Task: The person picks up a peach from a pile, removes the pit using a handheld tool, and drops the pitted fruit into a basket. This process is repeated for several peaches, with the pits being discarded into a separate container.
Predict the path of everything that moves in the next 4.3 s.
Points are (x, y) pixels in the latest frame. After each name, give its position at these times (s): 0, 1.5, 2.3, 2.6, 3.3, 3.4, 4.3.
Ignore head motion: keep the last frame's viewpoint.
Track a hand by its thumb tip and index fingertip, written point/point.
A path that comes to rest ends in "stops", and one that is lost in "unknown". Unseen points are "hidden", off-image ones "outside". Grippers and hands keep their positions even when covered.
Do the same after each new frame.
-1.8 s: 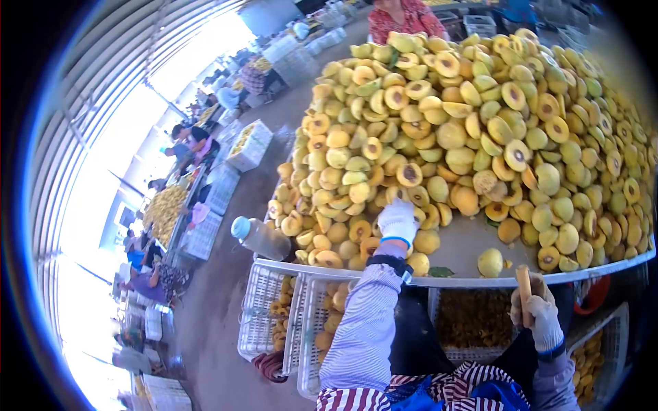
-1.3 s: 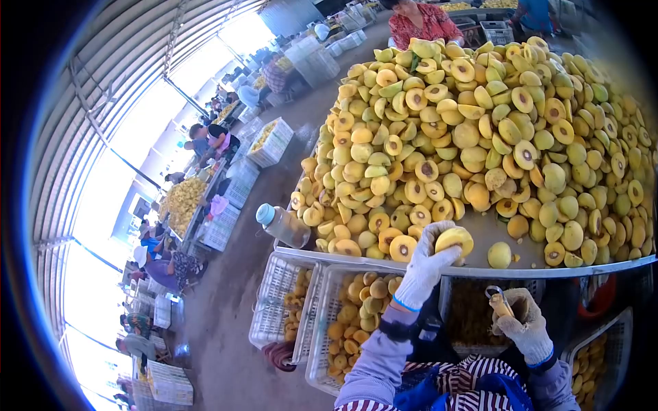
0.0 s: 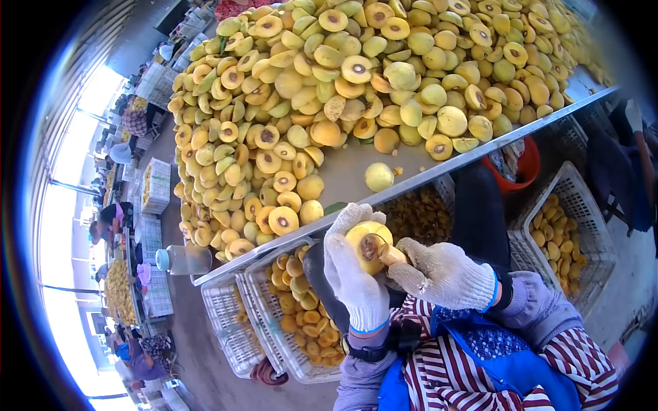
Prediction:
wooden-handled pitting tool: (389, 254) (370, 253) (359, 240) (363, 248) (378, 239) (376, 246) (382, 254)
large yellow peach half: (283, 220) (290, 220) (338, 230) (343, 232) (338, 230) (341, 231) (362, 231)
left hand: (327, 242)/(350, 214) (292, 221)/(273, 213) (287, 232)/(311, 205) (305, 237)/(306, 203) (322, 237)/(318, 205) (305, 240)/(314, 209) (356, 257)/(331, 197)
right hand: (400, 283)/(396, 266) (369, 272)/(366, 273) (358, 263)/(366, 244) (359, 270)/(363, 254) (374, 264)/(377, 252) (371, 270)/(375, 256) (390, 253)/(409, 295)

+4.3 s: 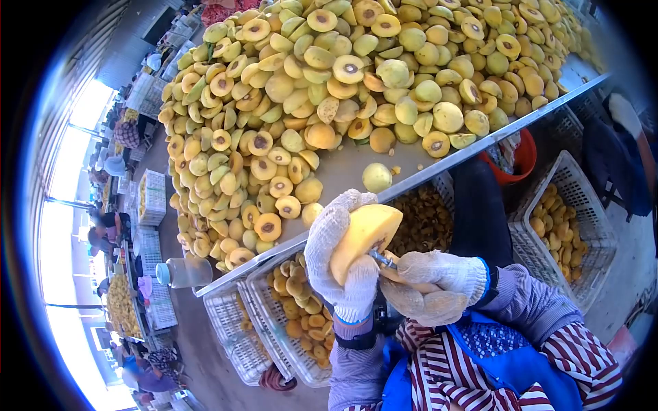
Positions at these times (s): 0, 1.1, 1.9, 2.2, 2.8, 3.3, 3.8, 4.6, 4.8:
wooden-handled pitting tool: (389, 262) (369, 262) (370, 252) (377, 257) (398, 251) (404, 258) (410, 286) (374, 261) (367, 257)
large yellow peach half: (365, 236) (262, 289) stops
yellow peach half: (267, 227) (274, 225) (340, 242) (348, 239) (368, 221) (376, 220) (382, 233) hidden hidden
left hand: (364, 270)/(334, 207) (281, 225)/(260, 223) (305, 255)/(311, 220) (319, 239)/(319, 207) (376, 206)/(356, 191) (382, 219)/(358, 190) (325, 223)/(379, 190) (297, 212)/(278, 216) (290, 205)/(276, 207)
right hand: (397, 260)/(419, 301) (370, 280)/(380, 289) (367, 274)/(374, 276) (373, 272)/(394, 298) (399, 242)/(437, 284) (406, 238)/(446, 282) (414, 268)/(424, 304) (378, 275)/(386, 292) (370, 269)/(374, 278)

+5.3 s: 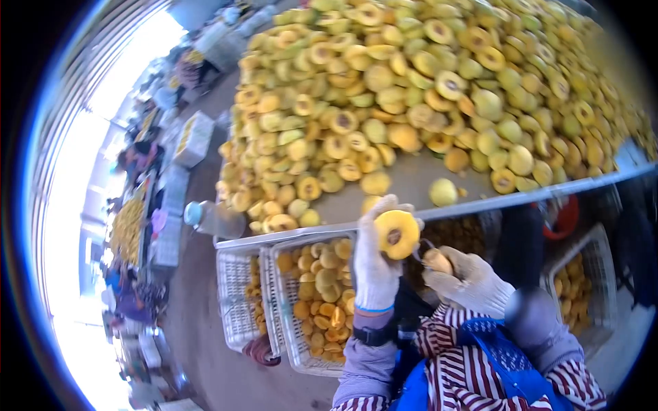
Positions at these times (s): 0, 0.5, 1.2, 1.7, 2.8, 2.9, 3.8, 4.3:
wooden-handled pitting tool: (435, 259) (438, 265) (448, 269) (469, 261) (456, 261) (456, 265) (485, 275) (483, 273)
yellow peach half: (396, 234) (421, 249) (437, 251) (450, 243) (439, 248) (442, 250) (472, 246) (485, 246)
left hand: (363, 219)/(386, 200) (393, 246)/(408, 216) (422, 242)/(432, 219) (438, 217)/(454, 203) (422, 246)/(432, 217) (432, 248)/(435, 216) (503, 260)/(491, 217) (490, 249)/(500, 224)
right hand: (427, 279)/(428, 269) (434, 285)/(433, 263) (441, 289)/(429, 288) (458, 278)/(461, 293) (451, 280)/(451, 257) (449, 285)/(443, 266) (489, 263)/(508, 302) (488, 267)/(510, 306)

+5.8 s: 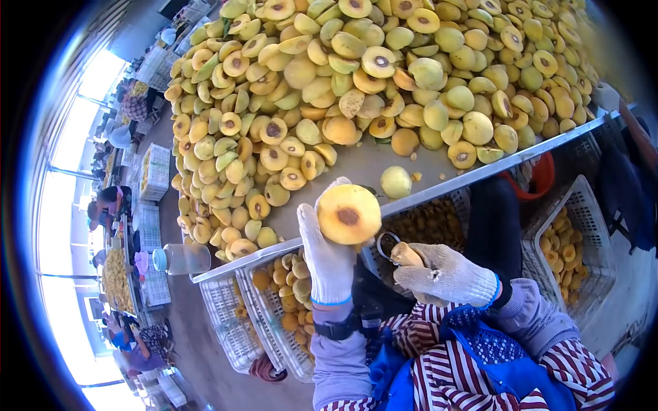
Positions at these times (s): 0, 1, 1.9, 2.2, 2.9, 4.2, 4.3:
wooden-handled pitting tool: (402, 253) (428, 265) (429, 280) (428, 265) (424, 256) (459, 259) (464, 247)
yellow peach half: (347, 214) (403, 252) hidden hidden hidden hidden hidden
yellow peach half: (340, 231) (340, 231) (340, 231) (362, 195) (490, 260) hidden hidden
pale green peach half: (396, 182) (396, 182) (396, 182) (396, 182) (396, 182) (394, 169) (391, 171)
left hand: (297, 205)/(337, 185) (394, 277)/(370, 215) (316, 249)/(295, 243) (363, 193)/(341, 186) (367, 240)/(379, 210) (406, 165)/(391, 157) (374, 157)/(387, 155)
right hand: (394, 276)/(391, 274) (424, 287)/(433, 300) (438, 303)/(436, 315) (424, 287)/(417, 287) (414, 276)/(411, 266) (458, 283)/(455, 288) (459, 269)/(449, 272)

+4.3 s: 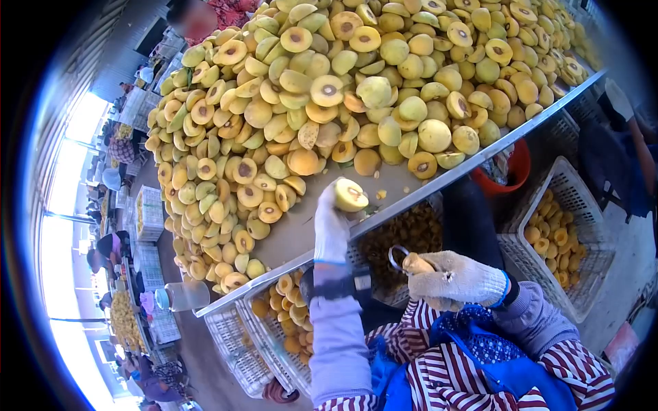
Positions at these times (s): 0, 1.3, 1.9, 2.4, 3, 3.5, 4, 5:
wooden-handled pitting tool: (413, 263) (408, 270) (402, 269) (398, 275) (412, 272) (405, 268) (400, 294) (423, 224)
pale green peach half: (351, 195) (401, 263) (386, 257) (402, 262) (397, 242) (402, 247) (385, 270) hidden
left hand: (331, 185)/(346, 180) (369, 266)/(363, 221) (386, 240)/(372, 217) (381, 244)/(384, 226) (404, 230)/(387, 211) (389, 231)/(390, 212) (342, 234)/(389, 218) (272, 160)/(252, 151)
right hand: (407, 285)/(404, 287) (407, 286)/(420, 311) (406, 278)/(417, 312) (401, 281)/(413, 316) (412, 258)/(433, 299) (408, 260)/(434, 301) (399, 288)/(422, 319) (423, 239)/(435, 249)

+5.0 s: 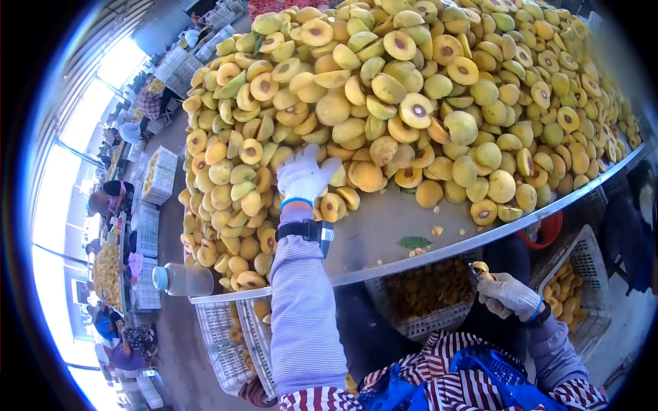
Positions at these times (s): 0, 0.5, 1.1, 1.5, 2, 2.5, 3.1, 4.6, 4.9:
wooden-handled pitting tool: (481, 272) (481, 273) (485, 273) (469, 306) (464, 336) (477, 337) (502, 318) (490, 349) (494, 341)
orange-yellow peach half: (367, 176) (367, 176) (377, 226) (371, 272) (429, 309) (440, 313) (448, 317) (479, 329) (487, 321)
left hand: (338, 165)/(313, 148) (368, 225)/(353, 207) (384, 231)/(366, 215) (353, 283)/(379, 253) (427, 320)/(431, 279) (431, 325)/(441, 284) (472, 332)/(454, 287) (482, 346)/(487, 306) (504, 323)/(503, 299)
right hand: (479, 287)/(486, 297) (479, 285)/(485, 297) (483, 286)/(488, 299) (465, 325)/(467, 320) (460, 357)/(464, 340) (471, 358)/(476, 339) (492, 342)/(480, 320) (488, 363)/(487, 379) (489, 354)/(498, 375)

